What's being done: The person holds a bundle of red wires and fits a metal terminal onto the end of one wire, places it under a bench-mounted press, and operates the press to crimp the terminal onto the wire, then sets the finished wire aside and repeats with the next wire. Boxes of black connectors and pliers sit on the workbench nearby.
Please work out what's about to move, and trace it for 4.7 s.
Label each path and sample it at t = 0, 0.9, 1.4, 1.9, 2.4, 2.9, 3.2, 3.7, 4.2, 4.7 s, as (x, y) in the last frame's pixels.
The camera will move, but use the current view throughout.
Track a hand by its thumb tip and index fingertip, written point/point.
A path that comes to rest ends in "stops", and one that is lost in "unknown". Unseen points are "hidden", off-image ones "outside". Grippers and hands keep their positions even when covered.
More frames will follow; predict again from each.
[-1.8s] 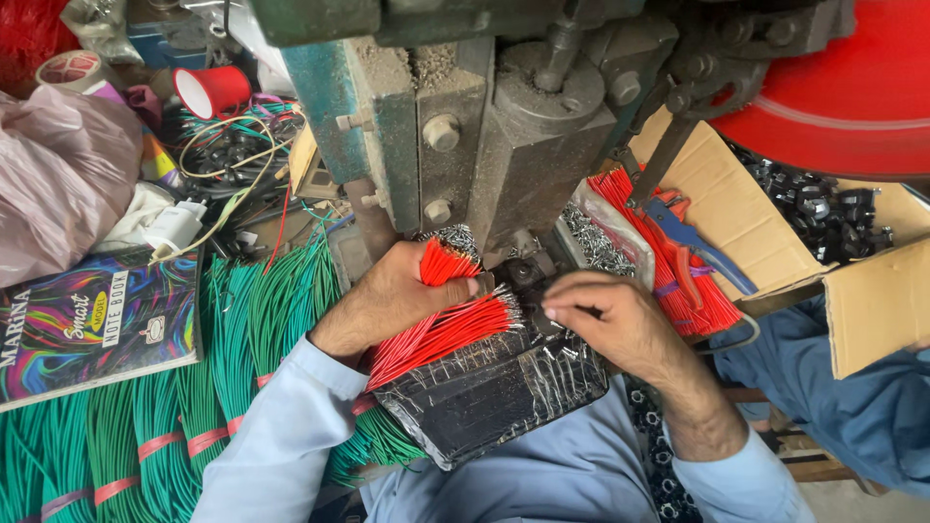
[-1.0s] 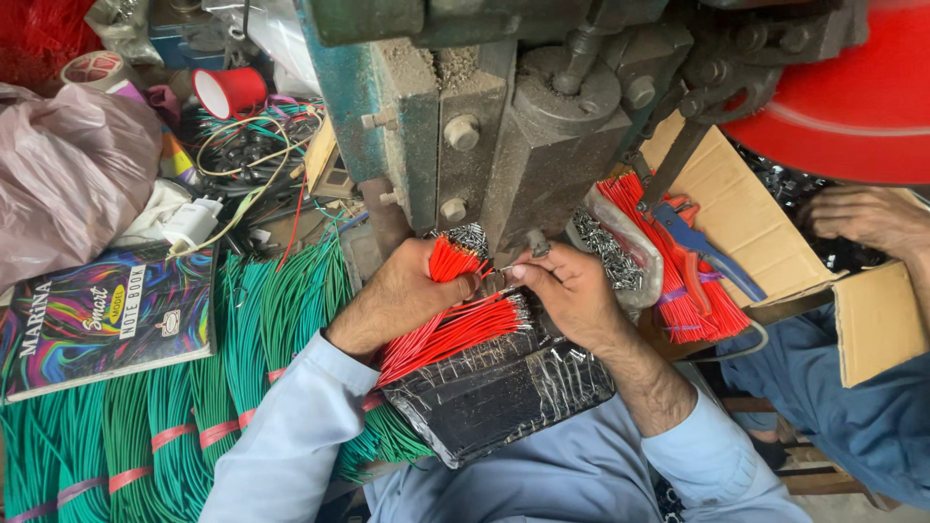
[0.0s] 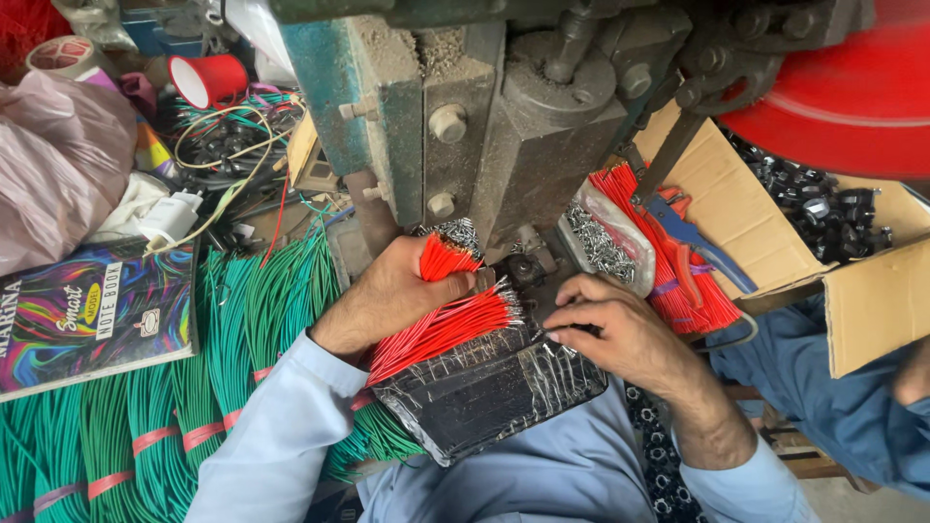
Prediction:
right hand: (555, 333)/(550, 321) (504, 268)/(506, 266) (530, 303)/(522, 296) (542, 282)/(532, 275) (505, 268)/(504, 265) (508, 281)/(501, 272) (566, 327)/(565, 310) (528, 268)/(519, 261) (505, 268)/(503, 264) (516, 285)/(508, 277)

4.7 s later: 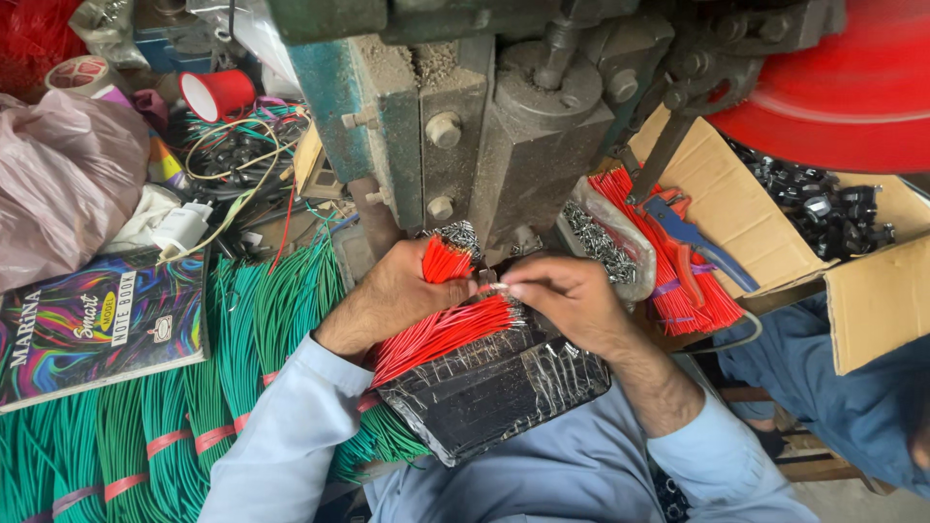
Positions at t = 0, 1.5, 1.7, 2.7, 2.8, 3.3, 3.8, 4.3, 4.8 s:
right hand: (519, 287)/(511, 280) (519, 266)/(513, 259) (511, 267)/(508, 264) (613, 340)/(599, 329) (622, 355)/(610, 341) (571, 325)/(569, 314) (526, 273)/(515, 264) (509, 271)/(506, 269) (501, 276)/(496, 271)

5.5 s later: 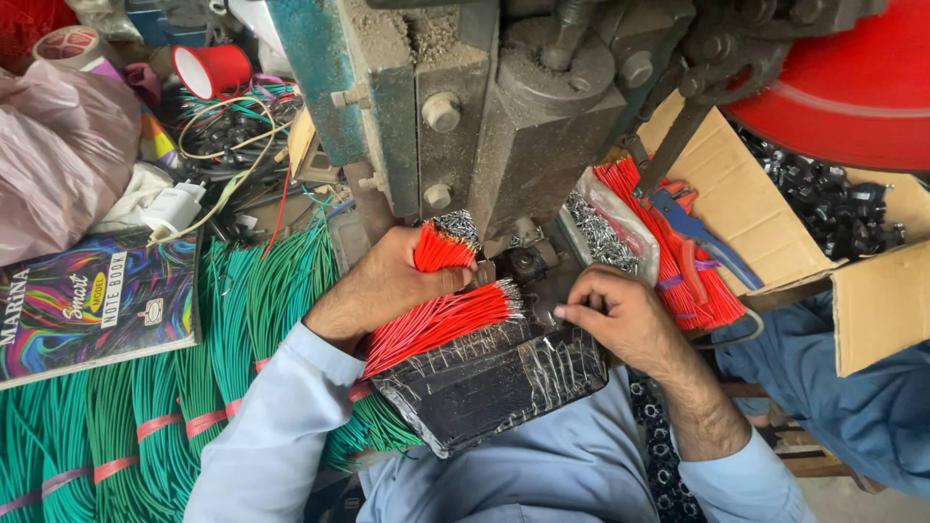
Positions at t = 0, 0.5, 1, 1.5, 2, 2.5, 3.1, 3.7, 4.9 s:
right hand: (562, 312)/(574, 309) (516, 263)/(509, 255) (506, 263)/(506, 261) (551, 316)/(545, 302) (521, 267)/(511, 261) (504, 261)/(500, 257) (548, 344)/(546, 329) (555, 347)/(555, 332) (503, 262)/(502, 256)

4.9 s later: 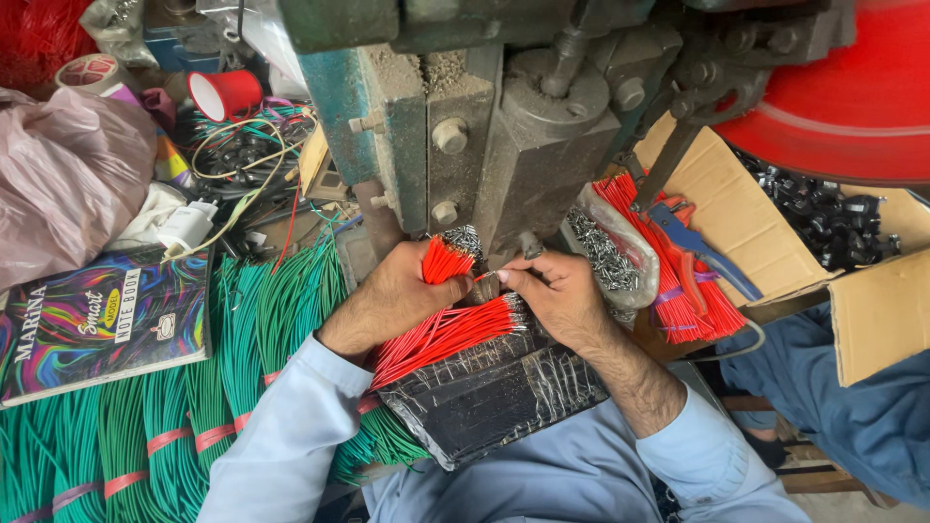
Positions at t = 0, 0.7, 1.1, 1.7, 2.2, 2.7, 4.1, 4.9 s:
right hand: (506, 276)/(505, 270) (600, 265)/(588, 246) (613, 246)/(607, 238) (584, 315)/(570, 306) (545, 319)/(544, 310) (538, 277)/(530, 271) (561, 298)/(558, 293) (507, 277)/(504, 273)

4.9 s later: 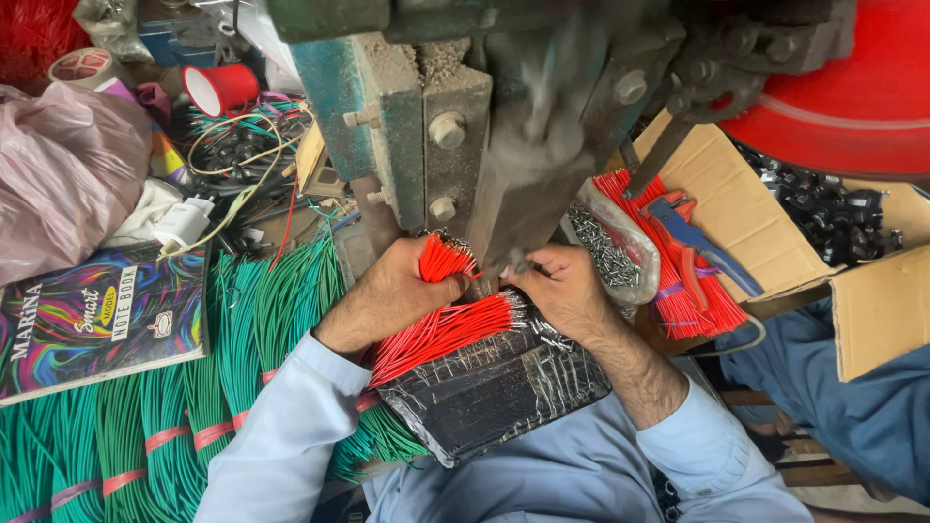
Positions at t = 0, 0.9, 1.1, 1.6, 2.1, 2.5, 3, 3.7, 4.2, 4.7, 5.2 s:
right hand: (507, 273)/(504, 269) (555, 321)/(557, 309) (557, 310)/(554, 298) (527, 277)/(520, 268) (511, 279)/(504, 268) (513, 276)/(506, 266) (511, 271)/(507, 266) (519, 283)/(511, 276) (558, 320)/(557, 308) (532, 269)/(522, 261) (509, 272)/(508, 268)

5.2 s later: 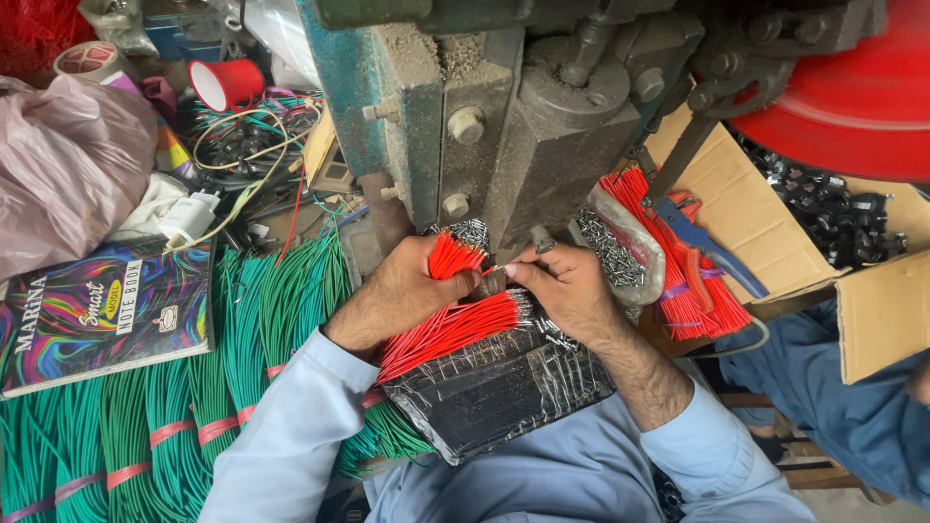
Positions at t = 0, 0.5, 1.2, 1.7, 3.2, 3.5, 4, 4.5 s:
right hand: (513, 271)/(511, 267) (513, 279)/(506, 269) (548, 313)/(550, 304) (519, 269)/(515, 262) (575, 314)/(567, 302) (562, 316)/(562, 309) (568, 306)/(565, 299) (529, 270)/(521, 260)

